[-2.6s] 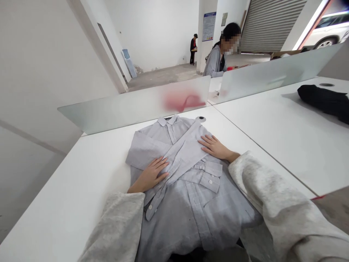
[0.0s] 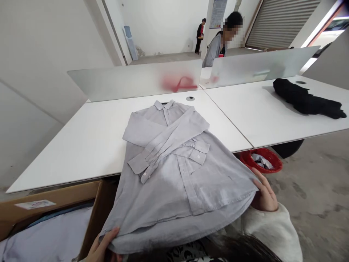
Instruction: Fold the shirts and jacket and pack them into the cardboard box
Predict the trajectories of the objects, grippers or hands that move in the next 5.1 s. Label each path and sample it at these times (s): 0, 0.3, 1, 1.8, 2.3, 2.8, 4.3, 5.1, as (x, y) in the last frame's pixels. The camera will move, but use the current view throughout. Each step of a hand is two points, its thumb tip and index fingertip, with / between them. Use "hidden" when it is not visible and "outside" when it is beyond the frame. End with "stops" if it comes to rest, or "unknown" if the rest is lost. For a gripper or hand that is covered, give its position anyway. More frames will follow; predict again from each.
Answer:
light grey button-up shirt: (172, 171) (169, 155) (163, 126) (163, 122) (163, 122) (163, 122) (166, 128) (177, 129)
left hand: (121, 221)/(118, 255) (109, 178)/(112, 182) unknown
right hand: (251, 178)/(252, 171) (246, 149)/(243, 147) (181, 108)/(182, 103) (173, 129)/(170, 123) (183, 122)/(180, 120) (183, 135)/(174, 126) (210, 130)/(199, 125) (226, 148)/(224, 137)

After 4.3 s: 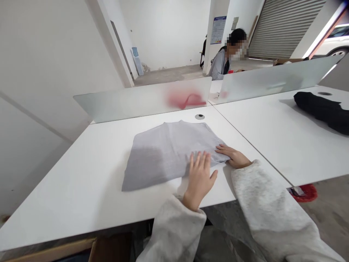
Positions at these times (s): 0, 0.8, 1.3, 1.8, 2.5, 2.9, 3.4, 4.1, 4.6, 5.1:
light grey button-up shirt: (174, 153) (191, 163) (218, 182) (194, 179) (171, 176) (174, 175) (174, 176) (172, 177) (170, 177) (169, 177)
left hand: (214, 172)/(207, 155) (244, 183)/(241, 174) (196, 168)/(209, 163) (128, 183)/(146, 168) (133, 190)/(127, 182) (161, 187)/(164, 181) (160, 188)/(166, 181) (146, 175)/(138, 174) (142, 178)/(139, 176) (179, 184)/(170, 169)
right hand: (228, 158)/(214, 151) (259, 192)/(254, 176) unknown

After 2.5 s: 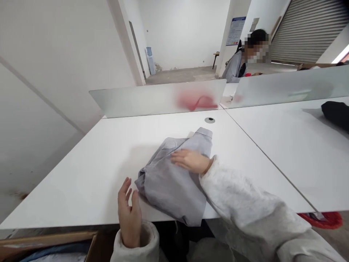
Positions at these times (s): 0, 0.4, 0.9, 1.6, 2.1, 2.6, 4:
left hand: (137, 188)/(132, 179) (165, 188)/(169, 182) (164, 189)/(170, 183) (151, 174)/(143, 172) (147, 177)/(144, 174) (183, 188)/(175, 171) (193, 200)/(189, 178)
right hand: (175, 163)/(170, 159) (192, 140)/(189, 144) (189, 135)/(190, 137) (170, 141)/(173, 141) (168, 137)/(171, 136) (167, 139)/(166, 135) (171, 150)/(164, 146)

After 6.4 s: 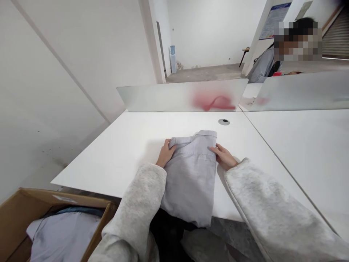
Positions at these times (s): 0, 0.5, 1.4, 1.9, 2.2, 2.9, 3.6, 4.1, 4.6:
light grey button-up shirt: (190, 177) (190, 180) outside outside outside hidden hidden hidden hidden
left hand: (176, 145)/(173, 142) (174, 145)/(174, 143) outside outside outside (98, 218)/(105, 219) (272, 211)/(280, 220) (269, 210)/(279, 219) (267, 193)/(271, 202)
right hand: (209, 146)/(210, 143) (206, 150)/(206, 145) outside (25, 224)/(25, 216) (56, 222)/(54, 225) (153, 158)/(151, 160) outside/(345, 175) outside outside

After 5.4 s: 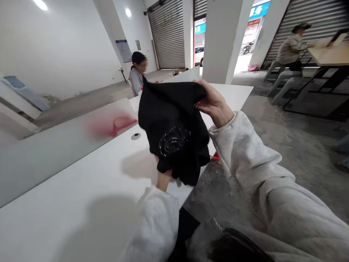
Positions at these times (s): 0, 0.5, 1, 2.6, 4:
black jacket with gold buttons: (174, 130) (62, 131) (71, 205) (63, 204) (77, 199)
right hand: (192, 83)/(195, 86) (118, 82)/(117, 91) (111, 142)/(113, 140) (118, 129)/(112, 123) (128, 130)/(126, 129)

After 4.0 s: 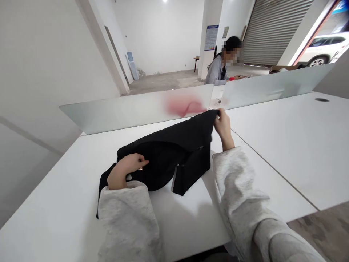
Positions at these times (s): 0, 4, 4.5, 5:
black jacket with gold buttons: (166, 153) hidden (161, 182) (164, 185)

